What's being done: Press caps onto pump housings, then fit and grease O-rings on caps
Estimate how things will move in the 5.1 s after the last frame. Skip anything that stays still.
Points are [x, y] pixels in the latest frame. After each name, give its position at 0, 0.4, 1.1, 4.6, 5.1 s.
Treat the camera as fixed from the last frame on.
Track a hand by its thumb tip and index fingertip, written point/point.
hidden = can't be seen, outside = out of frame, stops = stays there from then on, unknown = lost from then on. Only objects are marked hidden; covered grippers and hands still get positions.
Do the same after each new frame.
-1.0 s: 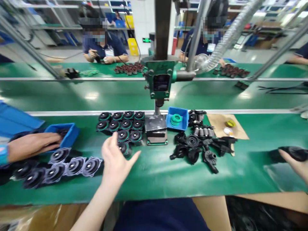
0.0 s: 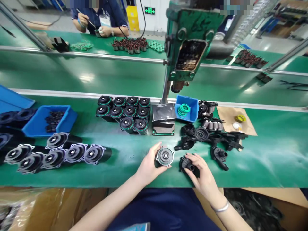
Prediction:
black pump housing with green ring: [165, 157] [163, 157] [160, 159] [163, 108] hidden
black pump cap with spouts: [188, 164] [166, 150] [156, 150] [171, 102] hidden
press lever with red knob: [230, 22] [230, 22] hidden hidden outside
left hand: [169, 165]/[161, 143] [167, 165]/[163, 147] [166, 165]/[161, 147] [172, 115]/[168, 96] [181, 160]/[171, 125]
right hand: [188, 171]/[190, 166] [174, 157]/[177, 151] [163, 160]/[164, 151] unknown

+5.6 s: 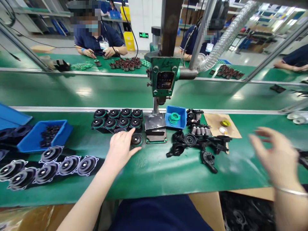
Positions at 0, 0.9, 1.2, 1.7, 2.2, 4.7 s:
black pump housing with green ring: [136, 139] [151, 156] [152, 155] [145, 156] [144, 155] [154, 117]
black pump cap with spouts: [177, 150] [178, 164] [179, 164] [154, 153] [154, 153] [160, 111]
left hand: [140, 145]/[135, 130] [156, 165]/[151, 147] [155, 166]/[152, 149] [156, 165]/[151, 149] [156, 164]/[152, 148] [164, 121]/[157, 107]
right hand: [248, 140]/[249, 130] [179, 168]/[176, 157] [183, 169]/[180, 164] [155, 158]/[155, 152] [154, 157]/[155, 151] unknown

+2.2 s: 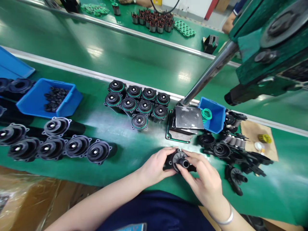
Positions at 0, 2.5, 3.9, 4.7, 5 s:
black pump housing with green ring: [170, 161] [215, 124] outside hidden hidden
black pump cap with spouts: [181, 160] [210, 109] outside hidden hidden
black pump housing with green ring: [140, 121] [140, 121] [139, 121] [176, 160] [176, 161]
black pump cap with spouts: [206, 141] [206, 141] [206, 141] [200, 173] [198, 174]
left hand: [177, 171]/[177, 151] [212, 127]/[209, 101] [150, 126]/[122, 107] [178, 171]/[176, 150] [177, 171]/[174, 150]

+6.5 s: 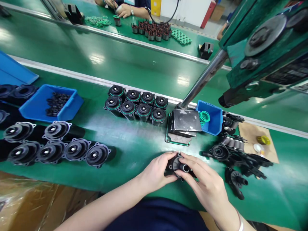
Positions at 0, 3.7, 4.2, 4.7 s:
black pump housing with green ring: [170, 166] [192, 115] [253, 186] outside
black pump cap with spouts: [181, 166] [205, 113] [248, 188] hidden
left hand: [177, 176]/[177, 154] [209, 129]/[210, 104] [223, 216]/[239, 197] [162, 122]/[165, 104]

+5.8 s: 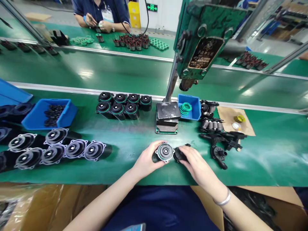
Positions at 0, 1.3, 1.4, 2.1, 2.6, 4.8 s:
black pump housing with green ring: [165, 152] [158, 152] [158, 152] [158, 152] [158, 153] [170, 106]
black pump cap with spouts: [181, 154] [163, 147] [163, 147] [164, 148] [164, 147] [178, 100]
press lever with red knob: [255, 22] hidden hidden hidden hidden outside
left hand: [167, 162]/[163, 142] [165, 159]/[163, 141] [165, 159]/[163, 141] [165, 159]/[163, 141] [164, 159]/[162, 141] [182, 114]/[175, 95]
right hand: [183, 161]/[179, 150] [166, 151]/[165, 144] stops

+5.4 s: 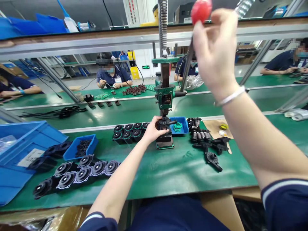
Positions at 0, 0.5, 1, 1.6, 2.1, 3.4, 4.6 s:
black pump housing with green ring: [136, 134] [136, 134] [135, 134] [141, 142] [145, 146] [163, 162] [161, 143]
black pump cap with spouts: [201, 146] [201, 146] [201, 146] [186, 155] [185, 159] [169, 157] [167, 140]
press lever with red knob: [190, 55] [180, 74] stops
left hand: [168, 132]/[163, 120] [165, 149]/[161, 132] [139, 137]/[137, 125] [143, 143]/[142, 138] [147, 148]/[149, 141] [168, 165]/[163, 150] [165, 146]/[161, 133]

